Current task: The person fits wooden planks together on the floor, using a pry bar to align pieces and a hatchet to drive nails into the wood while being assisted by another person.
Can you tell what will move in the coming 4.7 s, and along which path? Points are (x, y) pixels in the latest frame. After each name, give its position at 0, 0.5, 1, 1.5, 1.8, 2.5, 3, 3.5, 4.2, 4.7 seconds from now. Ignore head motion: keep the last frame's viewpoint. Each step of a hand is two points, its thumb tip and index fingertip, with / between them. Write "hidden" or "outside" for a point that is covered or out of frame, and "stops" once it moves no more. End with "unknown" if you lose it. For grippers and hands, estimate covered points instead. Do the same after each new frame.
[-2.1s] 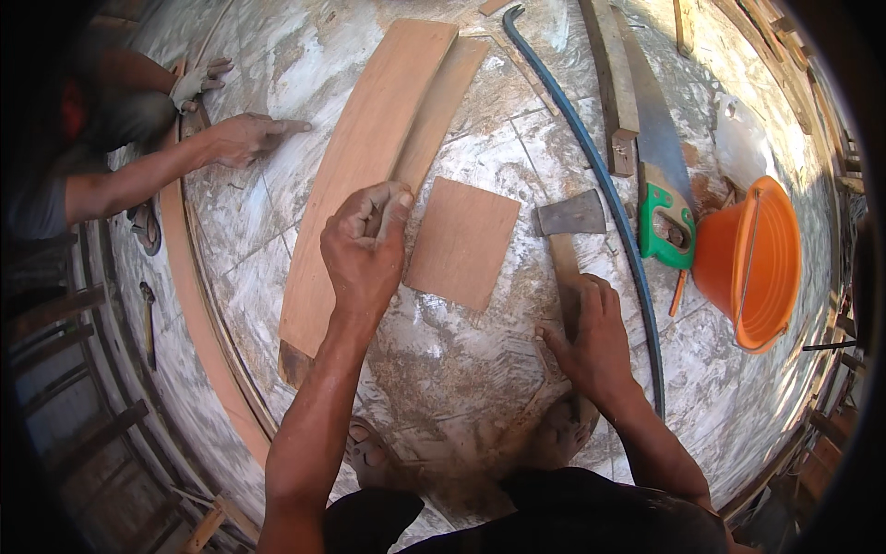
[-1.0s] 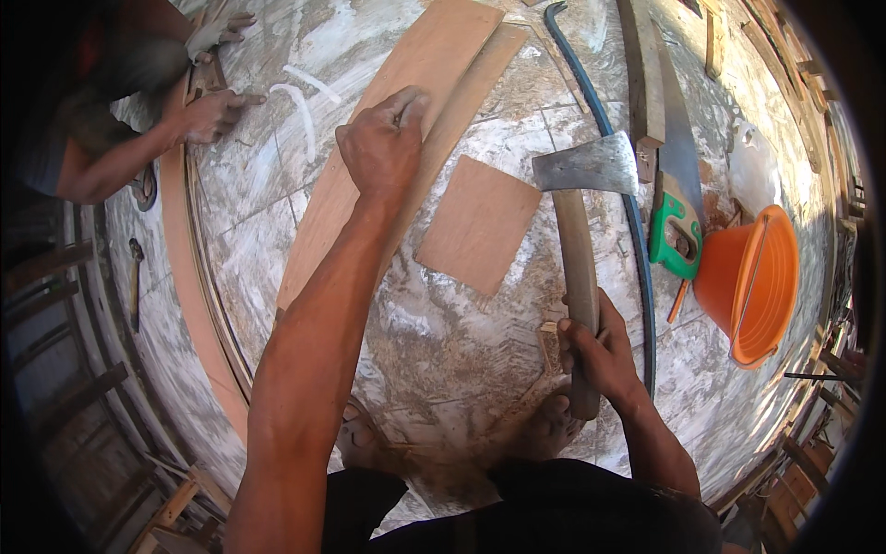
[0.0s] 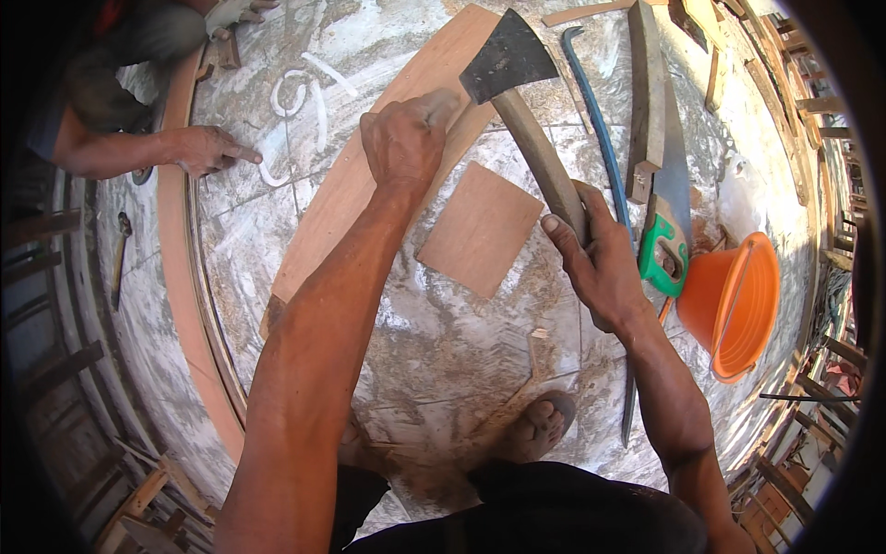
hatchet with wooden handle: (523, 127) (494, 102) (498, 101) (528, 121) (524, 79) (502, 89) (551, 66) (493, 116) (485, 106) (479, 122)
left hand: (452, 104)/(444, 98) (445, 105)/(437, 97) (447, 108)/(441, 102) (443, 153)/(404, 104) (436, 152)/(406, 102) (438, 153)/(408, 102) (433, 158)/(404, 107) (447, 151)/(417, 101) (439, 153)/(411, 105) (438, 150)/(412, 101)
right hand: (548, 222)/(566, 190) (540, 197)/(555, 154) (542, 199)/(557, 155) (560, 211)/(575, 173) (548, 193)/(569, 145) (543, 187)/(559, 148) (547, 186)/(575, 150) (537, 190)/(557, 175) (532, 180)/(557, 171) (525, 198)/(549, 186)

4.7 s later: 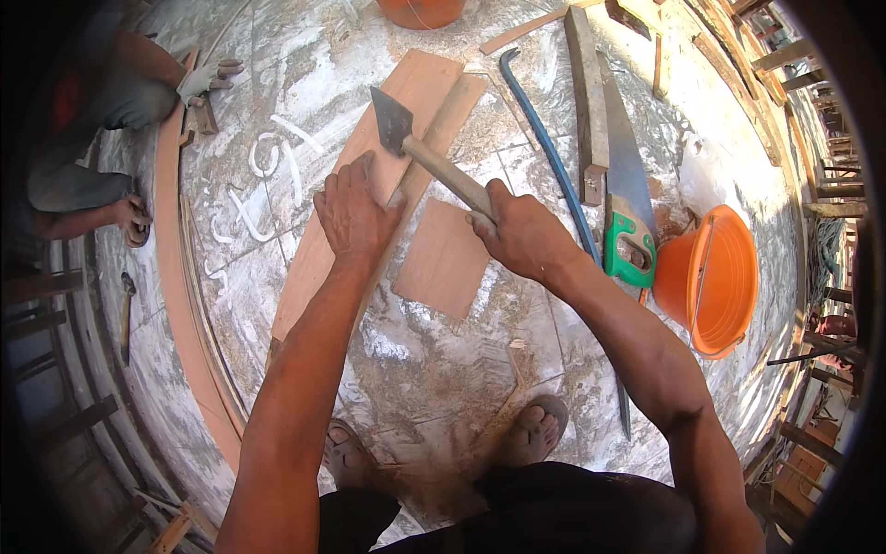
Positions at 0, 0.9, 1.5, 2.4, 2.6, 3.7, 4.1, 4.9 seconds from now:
hatchet with wooden handle: (428, 159) (509, 264) (496, 252) (485, 265) (469, 255) (389, 235) (430, 234) (440, 238)
left hand: (399, 189)/(370, 148) (465, 344)/(479, 324) (449, 365)/(456, 350) (359, 230)/(353, 226) (359, 232)/(350, 226) (369, 235)/(360, 230) (345, 250)/(317, 229) (332, 347)/(280, 316)
right hand: (478, 221)/(500, 205) (486, 359)/(500, 336) (468, 360)/(479, 335) (479, 363)/(491, 332) (479, 353)/(492, 318) (456, 301)/(443, 244) (474, 305)/(476, 251) (484, 314)/(491, 259)

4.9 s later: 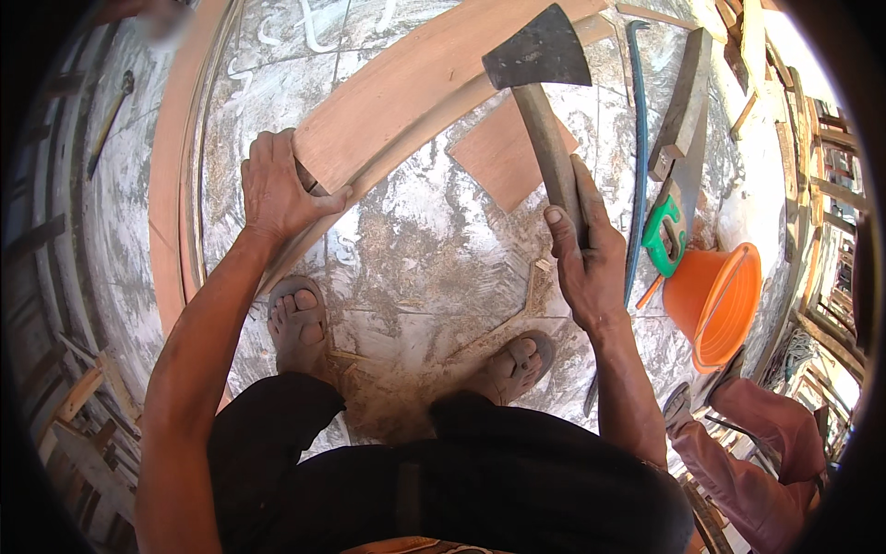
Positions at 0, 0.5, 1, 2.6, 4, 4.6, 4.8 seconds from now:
hatchet with wooden handle: (539, 118) (534, 57) (491, 103) (563, 155) (605, 183) (628, 188) (621, 185)
left hand: (339, 194)/(295, 137) (341, 195)/(297, 142) (349, 191)/(302, 140) (401, 129)/(352, 72) (503, 234)/(503, 207) (529, 260)/(536, 231) (524, 269)/(533, 247)
right hand: (551, 212)/(575, 165) (541, 176)/(574, 106) (521, 191)/(535, 137) (553, 232)/(577, 195) (522, 261)/(552, 246) (541, 257)/(565, 249) (541, 255)/(564, 248)

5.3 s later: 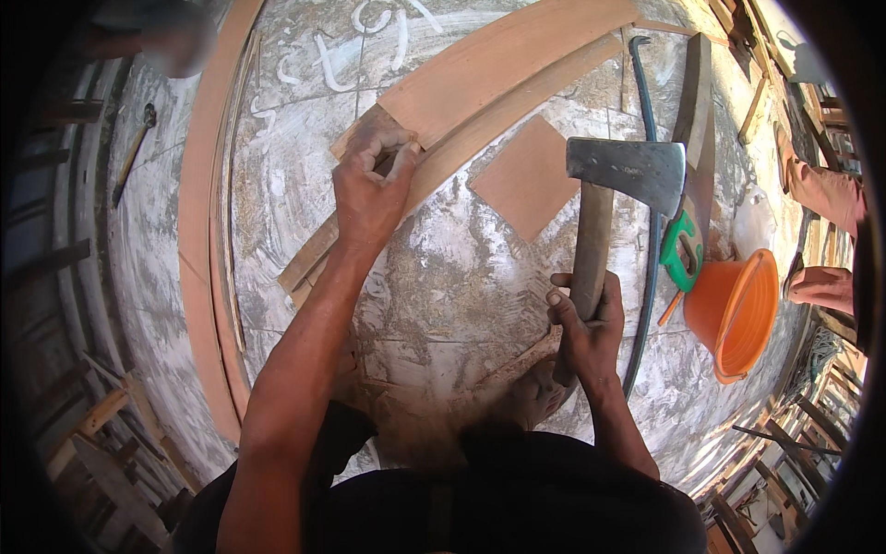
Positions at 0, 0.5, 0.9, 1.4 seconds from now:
hatchet with wooden handle: (595, 219) (555, 209) (533, 191) (495, 130)
left hand: (419, 150)/(414, 143) (422, 131)/(411, 126) (428, 131)/(418, 126) (428, 132)/(422, 125)
right hand: (554, 293)/(572, 277) (542, 291)/(559, 270) (532, 279)/(550, 250) (518, 225)/(533, 154)

